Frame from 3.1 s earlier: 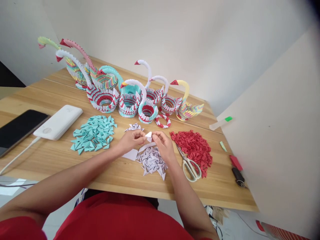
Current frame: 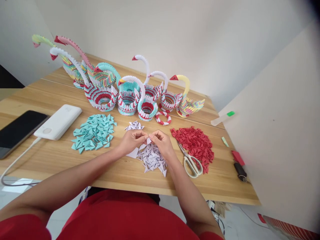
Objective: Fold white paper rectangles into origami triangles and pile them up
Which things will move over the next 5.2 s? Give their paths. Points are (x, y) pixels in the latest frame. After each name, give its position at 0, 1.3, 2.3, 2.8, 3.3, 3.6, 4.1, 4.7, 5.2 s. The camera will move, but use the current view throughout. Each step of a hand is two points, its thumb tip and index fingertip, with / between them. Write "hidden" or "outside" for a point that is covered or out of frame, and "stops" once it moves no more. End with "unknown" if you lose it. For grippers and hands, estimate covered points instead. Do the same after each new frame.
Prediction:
white folded paper piece: (149, 140) (150, 132) (150, 132) (146, 137) (147, 135) (147, 134) (149, 132) stops
left hand: (149, 137)/(148, 140) (148, 136)/(146, 138) (149, 135)/(147, 138) (149, 135)/(146, 139) (148, 134)/(146, 137) (148, 134)/(146, 138) (148, 138)/(150, 130) (148, 135)/(150, 130) (147, 135)/(149, 133)
right hand: (150, 135)/(151, 138) (155, 132)/(153, 135) (154, 133)/(152, 134) (153, 137)/(146, 136) (154, 133)/(149, 133) (150, 136)/(148, 132) (153, 134)/(151, 131) stops

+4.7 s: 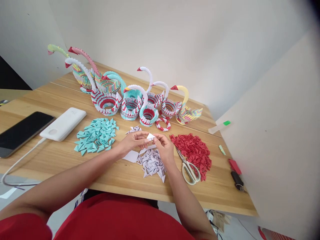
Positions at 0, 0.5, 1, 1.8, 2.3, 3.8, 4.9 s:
white folded paper piece: (150, 137) (150, 137) (148, 140) (148, 138) (148, 137) (148, 141) (150, 144)
left hand: (149, 140)/(151, 136) (148, 140)/(150, 138) (149, 138)/(149, 142) (150, 142)/(148, 143) (148, 141)/(146, 144) (150, 143)/(146, 146) (150, 145)/(147, 148)
right hand: (154, 138)/(153, 136) (153, 139)/(152, 136) (152, 140)/(150, 136) (151, 140)/(151, 136) (150, 140)/(149, 134) (152, 140)/(152, 145) (152, 141)/(152, 143)

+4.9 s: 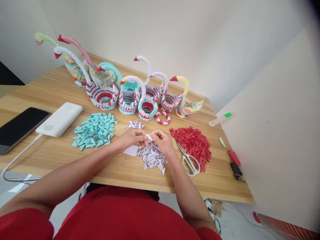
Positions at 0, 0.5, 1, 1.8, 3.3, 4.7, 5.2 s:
right hand: (151, 134)/(152, 137) (151, 135)/(152, 138) (150, 135)/(152, 139) (151, 134)/(151, 140) (152, 137)/(149, 136) (151, 135)/(152, 132) (152, 134)/(150, 129)

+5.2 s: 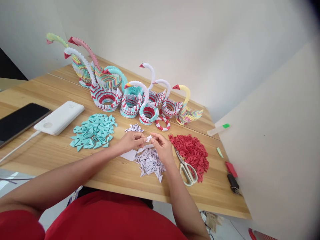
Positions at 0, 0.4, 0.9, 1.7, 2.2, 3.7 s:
left hand: (147, 140)/(144, 145) (148, 146)/(150, 145) (149, 143)/(146, 148) (149, 143)/(144, 145) stops
right hand: (151, 139)/(150, 134) (152, 139)/(152, 142) (151, 140)/(150, 144) (152, 139)/(153, 147) (152, 139)/(152, 148) (154, 137)/(152, 143)

